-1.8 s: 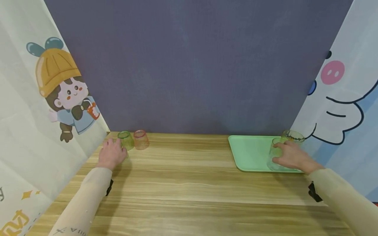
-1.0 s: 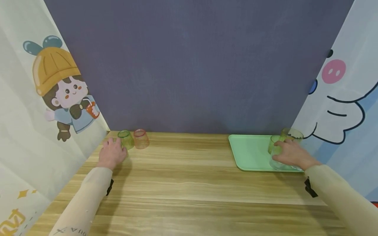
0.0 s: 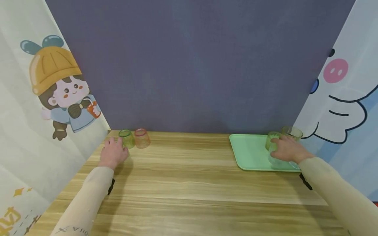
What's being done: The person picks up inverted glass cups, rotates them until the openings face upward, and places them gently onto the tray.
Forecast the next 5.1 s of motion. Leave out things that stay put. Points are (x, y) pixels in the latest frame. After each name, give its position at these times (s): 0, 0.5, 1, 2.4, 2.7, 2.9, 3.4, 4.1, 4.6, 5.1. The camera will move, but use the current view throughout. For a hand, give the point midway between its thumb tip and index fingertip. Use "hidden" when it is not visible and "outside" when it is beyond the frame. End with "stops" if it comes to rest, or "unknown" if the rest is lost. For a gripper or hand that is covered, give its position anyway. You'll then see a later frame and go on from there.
clear colorless glass cup: (277, 153) (277, 151) (278, 150) (280, 150) (287, 136) stops
light green glass cup: hidden hidden hidden (125, 154) (130, 154) (133, 154) (140, 153) (155, 147) (162, 147) (167, 147)
left hand: (122, 145) (123, 145) (123, 145) (127, 144) (130, 143) (132, 142) (139, 142) (150, 137) (157, 138) (163, 139)
right hand: (275, 148) (275, 145) (276, 143) (279, 142) (278, 143) (276, 143) (270, 146) (253, 143) (247, 143) (240, 144)

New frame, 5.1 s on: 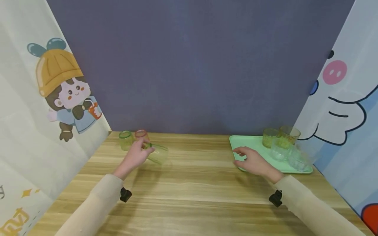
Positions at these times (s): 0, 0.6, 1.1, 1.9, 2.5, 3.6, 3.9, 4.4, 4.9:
light green glass cup: (156, 153) (163, 154) (168, 155) (179, 156) (187, 156) (196, 159) (197, 159) (200, 162) (210, 159)
left hand: (153, 145) (157, 147) (163, 149) (173, 151) (180, 150) (190, 154) (191, 156) (191, 162) (186, 162)
right hand: (234, 156) (225, 158) (223, 156) (217, 156) (214, 154) (207, 155) (207, 156) (208, 158) (215, 156)

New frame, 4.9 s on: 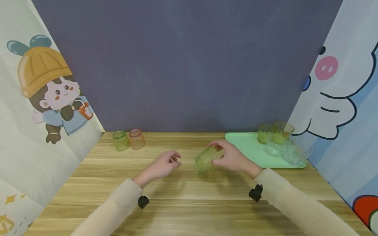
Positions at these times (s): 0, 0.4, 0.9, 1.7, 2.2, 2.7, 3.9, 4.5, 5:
light green glass cup: (207, 158) (216, 155) (223, 152) (234, 140) (240, 134) (243, 133) (248, 134) stops
left hand: (183, 161) (175, 154) (165, 144) (152, 136) (147, 133) (147, 131) (141, 135) stops
right hand: (212, 154) (218, 151) (223, 148) (235, 135) (240, 131) (245, 130) (248, 131) stops

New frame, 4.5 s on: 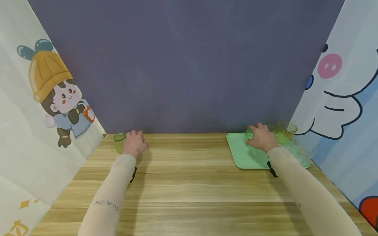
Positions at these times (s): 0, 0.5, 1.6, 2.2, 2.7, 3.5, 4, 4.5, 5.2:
pink glass cup: hidden hidden (142, 148) (143, 150) (144, 153) (153, 153) (162, 157) (171, 158) (179, 158)
left hand: (143, 136) (144, 137) (144, 140) (144, 141) (145, 143) (155, 145) (163, 149) (171, 152) (177, 152)
right hand: (251, 134) (252, 132) (256, 133) (254, 139) (249, 146) (237, 158) (231, 161) (225, 161) (218, 159)

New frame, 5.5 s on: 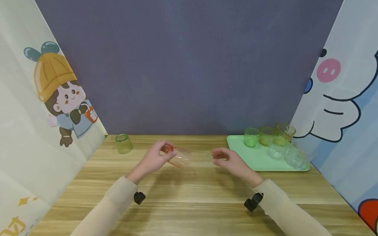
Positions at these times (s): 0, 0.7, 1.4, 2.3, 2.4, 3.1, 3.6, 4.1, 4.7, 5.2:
pink glass cup: (180, 157) (185, 153) (188, 154) (196, 155) (196, 155) (197, 158) (201, 159) (200, 168) (211, 168) (221, 167)
left hand: (176, 151) (179, 146) (181, 147) (189, 149) (190, 150) (191, 153) (189, 155) (172, 158) (161, 153) (152, 146)
right hand: (214, 157) (210, 151) (207, 151) (205, 150) (205, 150) (207, 153) (210, 154) (209, 162) (216, 163) (223, 162)

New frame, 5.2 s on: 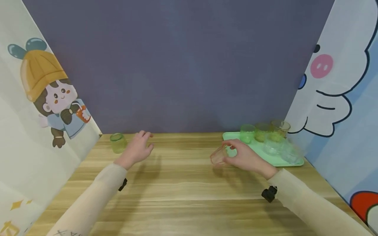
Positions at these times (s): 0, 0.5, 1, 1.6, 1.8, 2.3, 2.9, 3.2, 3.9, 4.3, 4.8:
pink glass cup: (222, 155) (229, 153) (238, 150) (246, 148) (249, 146) (249, 145) (249, 145) (250, 145) (253, 144) (252, 140) (251, 136)
left hand: (154, 141) (145, 139) (134, 138) (131, 138) (128, 137) (123, 137) (123, 136) (123, 137) (124, 138) (125, 137) (127, 136)
right hand: (224, 151) (231, 149) (239, 147) (246, 144) (248, 143) (250, 141) (250, 141) (250, 141) (254, 138) (251, 134) (250, 129)

